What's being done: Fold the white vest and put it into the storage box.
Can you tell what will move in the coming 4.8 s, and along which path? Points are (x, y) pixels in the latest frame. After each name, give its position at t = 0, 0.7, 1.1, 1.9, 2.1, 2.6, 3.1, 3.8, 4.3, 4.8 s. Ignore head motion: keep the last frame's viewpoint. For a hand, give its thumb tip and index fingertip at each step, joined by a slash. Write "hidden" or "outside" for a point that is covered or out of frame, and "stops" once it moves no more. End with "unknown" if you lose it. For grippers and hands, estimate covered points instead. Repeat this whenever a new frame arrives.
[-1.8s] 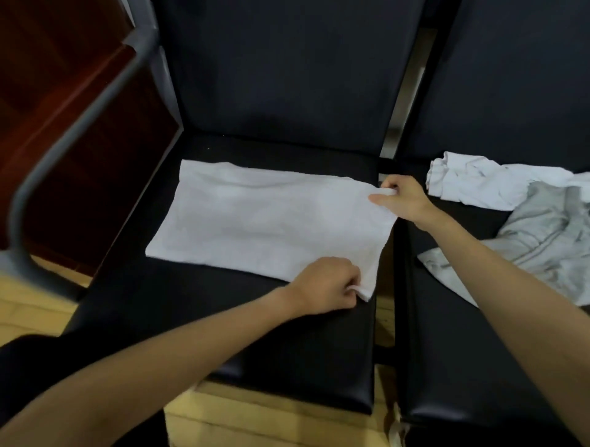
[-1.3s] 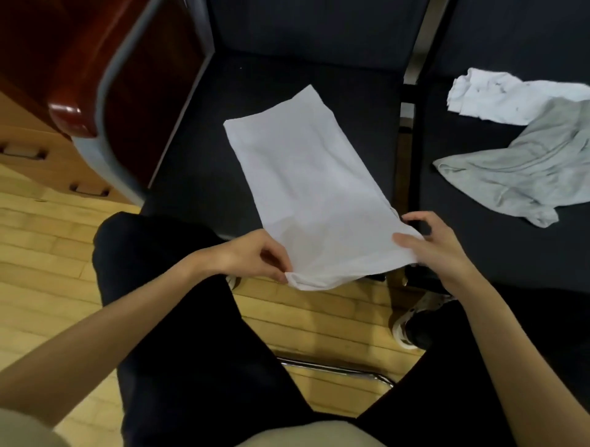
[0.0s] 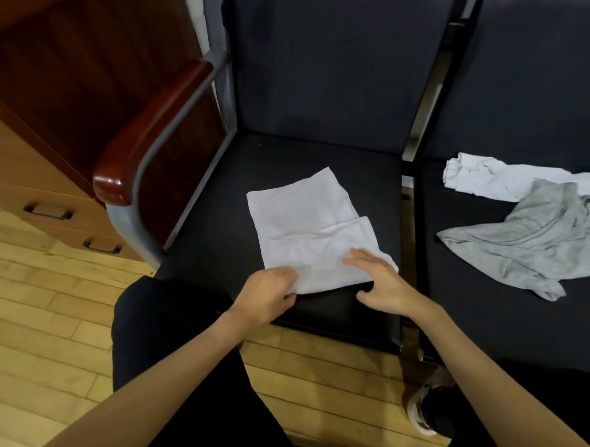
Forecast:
white vest: (313, 235) (315, 267) (295, 244) (307, 274) (322, 303) (328, 286) (291, 195) hidden hidden hidden
left hand: (294, 290)/(292, 285) (276, 289)/(265, 298) (242, 223)/(240, 224) (256, 248)/(252, 259) (257, 267)/(253, 277) (256, 259)/(255, 267) (220, 184)/(222, 197) unknown
right hand: (359, 292)/(343, 260) (376, 272)/(370, 264) (341, 210)/(347, 214) (349, 252)/(365, 252) (378, 274)/(393, 275) (383, 267)/(394, 269) (336, 157)/(351, 156) unknown

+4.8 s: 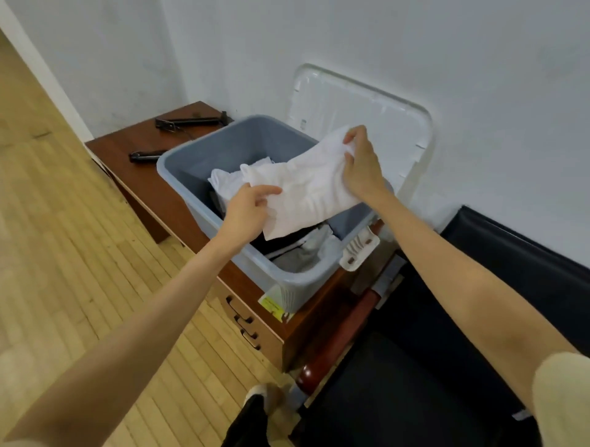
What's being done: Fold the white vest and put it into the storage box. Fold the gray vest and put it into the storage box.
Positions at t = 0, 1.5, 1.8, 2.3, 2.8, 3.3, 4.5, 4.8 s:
white vest: (302, 189) (341, 258) hidden hidden hidden hidden hidden hidden
left hand: (257, 199)/(278, 189) (422, 287)/(427, 252) (470, 393)/(477, 345) outside/(511, 440) outside outside outside outside
right hand: (354, 155)/(347, 143) (477, 323)/(498, 301) outside/(575, 438) outside outside outside outside outside

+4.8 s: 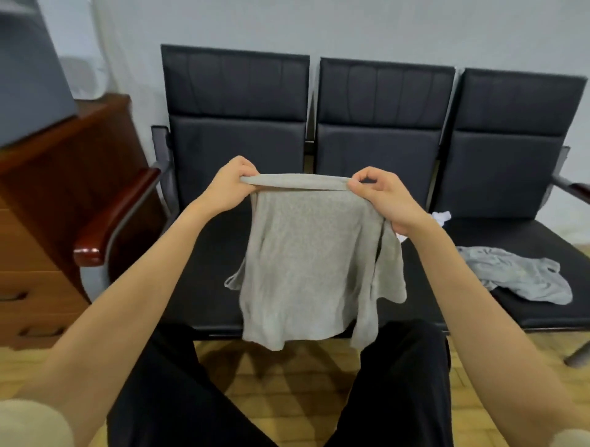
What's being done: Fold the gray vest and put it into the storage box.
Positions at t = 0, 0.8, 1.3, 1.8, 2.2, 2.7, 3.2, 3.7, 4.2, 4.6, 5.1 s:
gray vest: (312, 258) (295, 209) (310, 172) (257, 230) (249, 244) (247, 240) (258, 241) (257, 242) (251, 242) (249, 258) (249, 256)
left hand: (260, 185)/(256, 195) (229, 143)/(240, 142) (246, 114)/(252, 109) (192, 225)/(200, 219) (198, 247)/(189, 248) (244, 298)/(247, 291) (253, 287)/(250, 283) (220, 268)/(219, 267) (210, 269)/(212, 270) (161, 270)/(170, 272) (149, 270)/(162, 271)
right hand: (348, 181)/(348, 188) (340, 155)/(332, 167) (335, 128)/(327, 135) (252, 252)/(255, 252) (242, 296)/(241, 287) (294, 294)/(297, 274) (294, 296)/(300, 283) (294, 286)/(295, 288) (292, 258)/(292, 267) (305, 311)/(304, 307) (308, 295)/(298, 291)

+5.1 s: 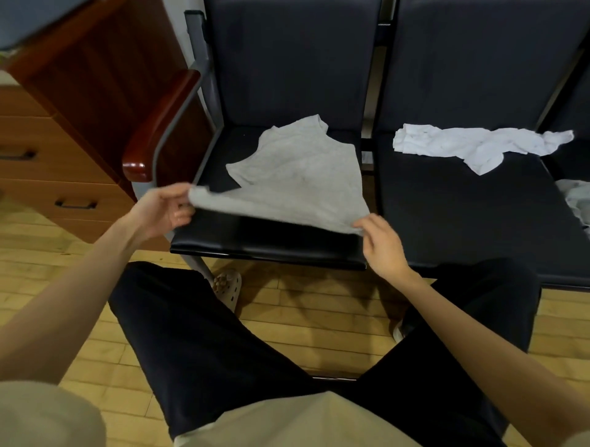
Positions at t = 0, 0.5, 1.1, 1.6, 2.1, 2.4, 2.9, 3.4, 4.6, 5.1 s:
gray vest: (300, 182) (295, 216) (293, 202) (287, 204) (290, 205) (289, 203) (289, 206) (287, 210) (290, 210) (292, 217)
left hand: (192, 191)/(206, 193) (211, 276)/(215, 280) (237, 177)/(222, 177) (222, 165)/(212, 161) (265, 124)/(258, 126) (281, 137)/(276, 133) (272, 163)/(264, 163) (291, 157)/(298, 151) (259, 199)/(260, 194) (258, 196)/(261, 192)
right hand: (365, 231)/(354, 225) (321, 266)/(319, 261) (303, 196)/(302, 179) (294, 199)/(295, 185) (321, 127)/(327, 123) (308, 131)/(316, 122) (342, 159)/(332, 159) (301, 145)/(315, 149) (319, 199)/(325, 191) (331, 181)/(329, 183)

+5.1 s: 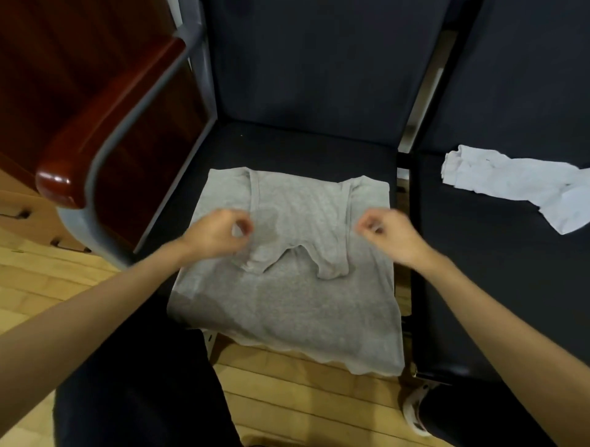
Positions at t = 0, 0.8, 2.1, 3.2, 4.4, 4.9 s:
gray vest: (293, 272) (292, 263) (290, 258) (290, 211) (301, 202) (297, 200)
left hand: (247, 237)/(253, 231) (221, 158)/(216, 157) (188, 299)/(159, 313) (166, 153)/(171, 153) (232, 154)/(231, 153) (373, 254)/(375, 245)
right hand: (356, 228)/(353, 231) (386, 175)/(399, 182) (376, 364)/(384, 356) (425, 187)/(417, 176) (404, 176)/(400, 172) (369, 181)/(381, 175)

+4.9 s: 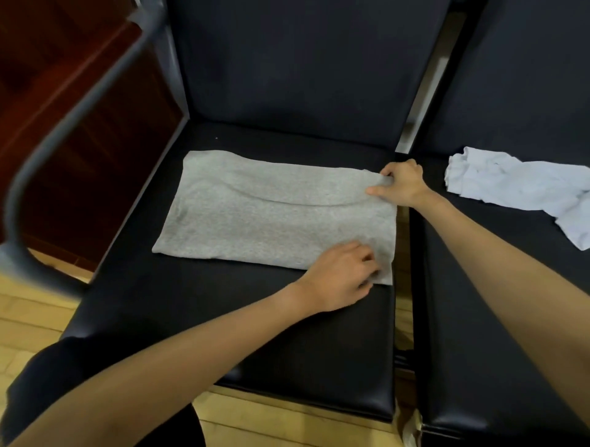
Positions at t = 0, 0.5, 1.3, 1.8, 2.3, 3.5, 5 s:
gray vest: (281, 214) (292, 262) (277, 294) (278, 289) (273, 302) (270, 310) (263, 310)
left hand: (369, 281)/(372, 270) (305, 363)/(307, 363) (230, 317)/(222, 306) (281, 383)/(276, 341) (248, 384)/(237, 383) (210, 295)/(191, 304) (202, 340)/(194, 348)
right hand: (364, 190)/(378, 182) (395, 285)/(411, 286) (341, 277)/(339, 268) (344, 346)/(323, 306) (360, 344)/(341, 334) (329, 289)/(347, 294) (338, 333)/(344, 328)

